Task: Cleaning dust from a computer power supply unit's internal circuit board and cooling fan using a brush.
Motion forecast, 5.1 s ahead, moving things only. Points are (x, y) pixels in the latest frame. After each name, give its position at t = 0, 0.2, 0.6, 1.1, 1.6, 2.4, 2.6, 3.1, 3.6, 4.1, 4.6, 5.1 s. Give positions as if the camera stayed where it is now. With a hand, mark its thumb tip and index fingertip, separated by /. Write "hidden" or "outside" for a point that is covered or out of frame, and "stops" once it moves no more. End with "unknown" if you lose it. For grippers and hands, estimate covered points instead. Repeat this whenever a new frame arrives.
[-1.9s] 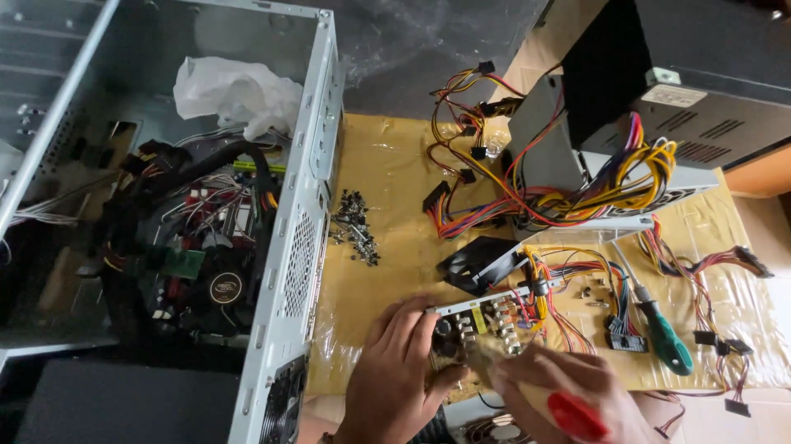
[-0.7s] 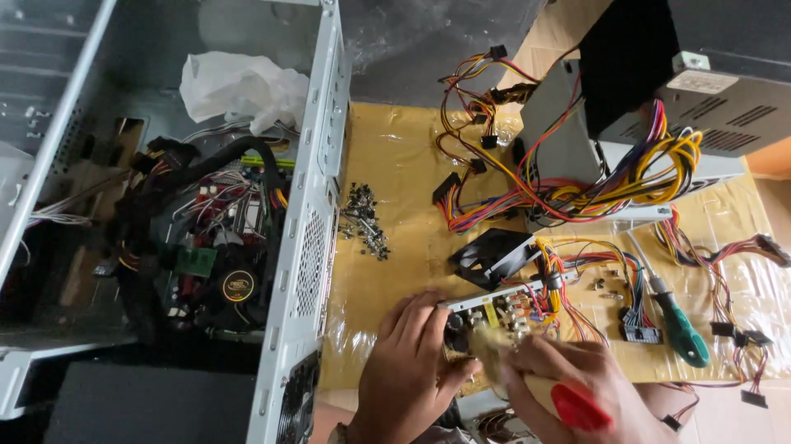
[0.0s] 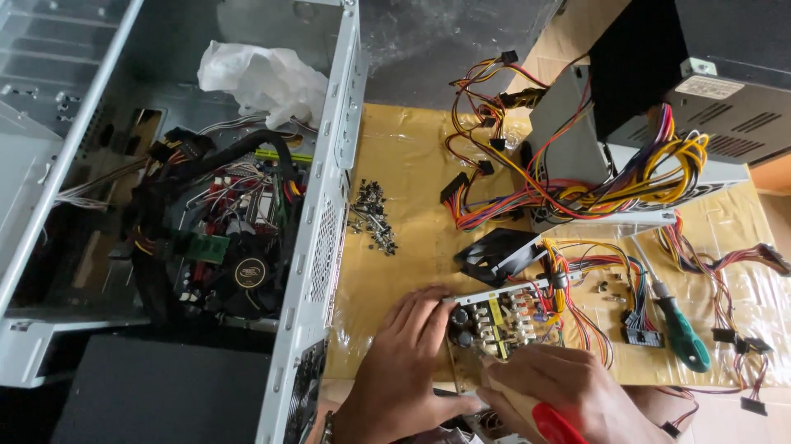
wooden paintbrush with red-tipped handle: (519, 405) (518, 408) (535, 393) (549, 397) (555, 382) (544, 364) (555, 371) (511, 376) (639, 392) (616, 389) (596, 352) (705, 356)
left hand: (482, 404)/(454, 302) (487, 381)/(454, 300) (487, 389)/(455, 300) (484, 385)/(450, 299) (483, 384)/(452, 299) (484, 384)/(457, 302) (486, 386)/(455, 302) (481, 379)/(459, 307) (507, 402)/(461, 303) (519, 401)/(486, 308) (519, 372)/(491, 309) (487, 370)/(476, 310)
right hand: (519, 412)/(489, 375) (484, 413)/(480, 395) (496, 397)/(510, 402) (517, 394)/(522, 391) (522, 367)/(529, 376) (515, 346)/(523, 354) (519, 354)/(532, 366) (484, 368)/(499, 367) (597, 376)/(600, 340) (570, 357)/(587, 378) (562, 344)/(571, 341) (650, 339)/(643, 334)

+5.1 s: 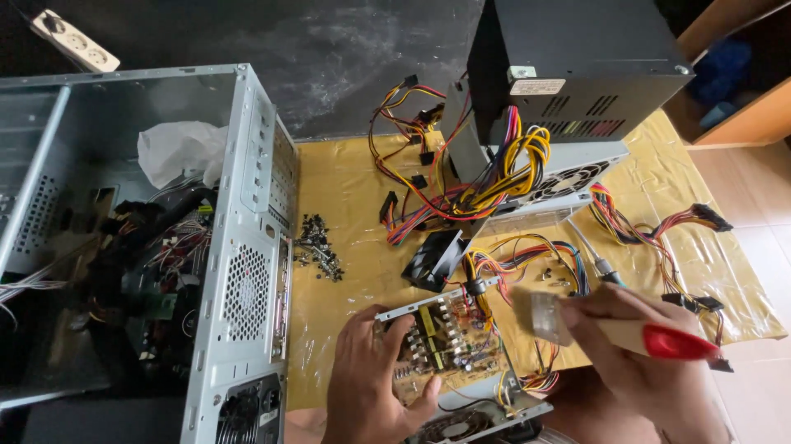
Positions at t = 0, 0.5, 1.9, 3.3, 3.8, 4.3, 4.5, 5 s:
wooden paintbrush with red-tipped handle: (614, 329) (581, 350) (485, 360) (525, 375) (510, 397) (475, 411) (476, 408) (471, 403)
left hand: (432, 376)/(410, 321) (454, 370)/(410, 314) (439, 370)/(394, 319) (447, 360)/(404, 313) (446, 363)/(405, 312) (433, 394)/(403, 311) (423, 404)/(400, 316) (419, 404)/(400, 317)
right hand: (565, 322)/(562, 318) (533, 339)/(563, 355) (460, 348)/(470, 352) (480, 358)/(504, 373) (483, 385)/(488, 383) outside/(447, 408) (457, 435)/(443, 415) (449, 415)/(433, 394)

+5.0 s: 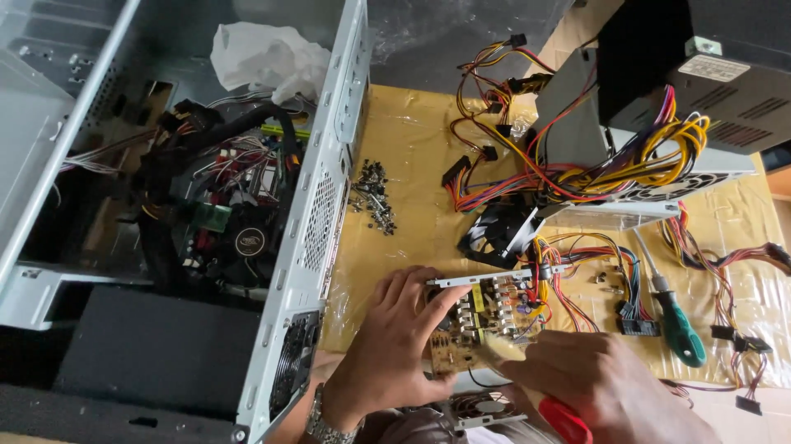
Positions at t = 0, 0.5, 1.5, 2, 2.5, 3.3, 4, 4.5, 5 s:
wooden paintbrush with red-tipped handle: (534, 385) (607, 357) (618, 293) (621, 354) (575, 361) (561, 337) (613, 324) outside outside
opened power supply with circuit board: (483, 319) (490, 317) (487, 313) (494, 313) (485, 316) (477, 317) (484, 318) (502, 314) (502, 317)
left hand: (458, 374)/(463, 285) (457, 370)/(469, 283) (480, 359)/(460, 283) (493, 354)/(474, 278) (477, 367)/(466, 281) (463, 366)/(457, 289) (467, 368)/(463, 284) outside/(475, 340) (500, 423)/(502, 370)
right hand: (508, 391)/(490, 367) (566, 347)/(552, 320) (605, 282)/(611, 296) (586, 345)/(590, 346) (548, 348)/(551, 342) (537, 321)/(538, 322) (591, 304)/(591, 301) (648, 433)/(639, 425) (695, 437)/(689, 432)

